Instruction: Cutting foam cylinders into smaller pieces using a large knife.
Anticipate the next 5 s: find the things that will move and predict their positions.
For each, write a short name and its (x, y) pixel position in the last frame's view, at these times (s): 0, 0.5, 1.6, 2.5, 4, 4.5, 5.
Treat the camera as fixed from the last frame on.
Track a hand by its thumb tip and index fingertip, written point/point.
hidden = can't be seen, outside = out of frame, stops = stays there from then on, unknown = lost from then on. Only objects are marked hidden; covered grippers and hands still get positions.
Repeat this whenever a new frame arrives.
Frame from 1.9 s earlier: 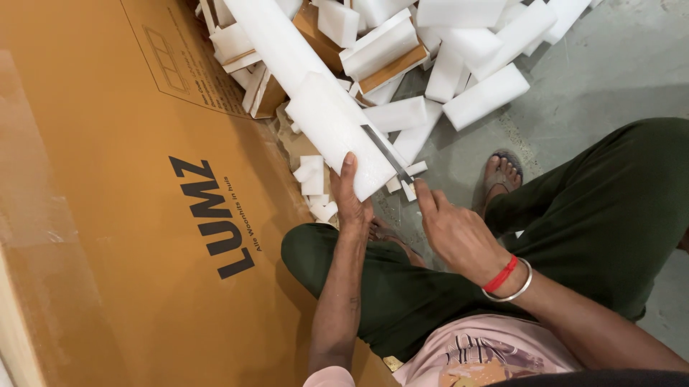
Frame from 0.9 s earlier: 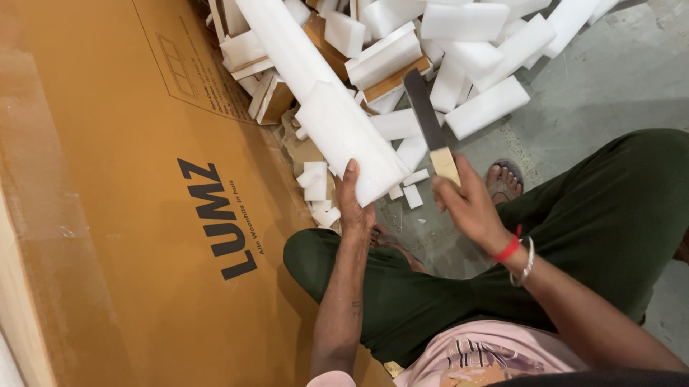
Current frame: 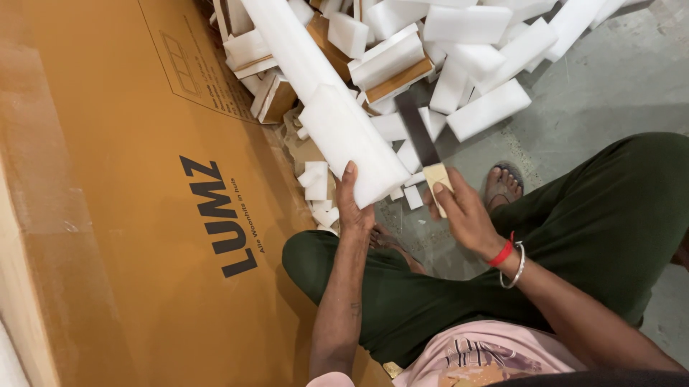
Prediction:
large knife with wooden handle: (424, 148) (408, 96) (663, 31) (504, 122) (423, 144) (413, 147) (402, 150)
long white foam cylinder: (295, 54) (297, 79) (595, 9) (548, 93) (465, 126) (505, 103) (528, 101)
short white foam piece: (353, 145) (370, 200) (420, 207) (388, 194) (391, 196) stops
left hand: (351, 167)/(350, 153) (368, 224)/(368, 204) (404, 240)/(383, 176) (374, 222)/(369, 174) (382, 211)/(375, 202) (380, 223)/(370, 182) (383, 227)/(373, 182)
right hand: (437, 183)/(431, 177) (402, 140)/(400, 136) (554, 81)/(561, 55) (470, 163)/(478, 148) (415, 185)/(426, 167) (422, 193)/(422, 135) (430, 196)/(404, 140)

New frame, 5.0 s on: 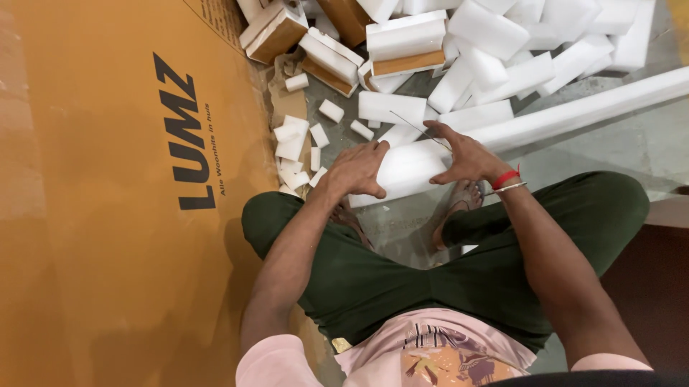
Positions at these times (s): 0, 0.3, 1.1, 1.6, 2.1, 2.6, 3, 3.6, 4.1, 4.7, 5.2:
large knife with wooden handle: (422, 130) (419, 127) (449, 136) (431, 168) (426, 171) (426, 172) (422, 168) (415, 151) (414, 165) (420, 185) (418, 194)
long white foam cylinder: (560, 118) (561, 117) (553, 123) (539, 119) (536, 118) (535, 120) (537, 119) (527, 124) (526, 130) (525, 127) (515, 139)
short white foam piece: (401, 172) (399, 167) (372, 176) (368, 168) (366, 169) (366, 171) (368, 170) (370, 171) (373, 172) (372, 172) (372, 179)
left hand: (380, 199)/(383, 153) (389, 192)/(387, 146) (404, 193)/(395, 150) (399, 178)/(398, 148) (398, 178)/(398, 148) (397, 176)/(397, 149) (400, 175)/(400, 149) (402, 178)/(401, 150) (402, 182)/(401, 152) (401, 184)/(399, 155) (402, 191)/(398, 160)
right hand: (434, 182)/(426, 120) (431, 181)/(426, 116) (444, 180)/(460, 152) (435, 204)/(442, 192) (430, 208)/(439, 200) (432, 210)/(439, 195) (426, 209)/(436, 207) (421, 192)/(430, 184) (421, 198)/(427, 193) (427, 215)/(433, 210) (427, 217)/(430, 210)

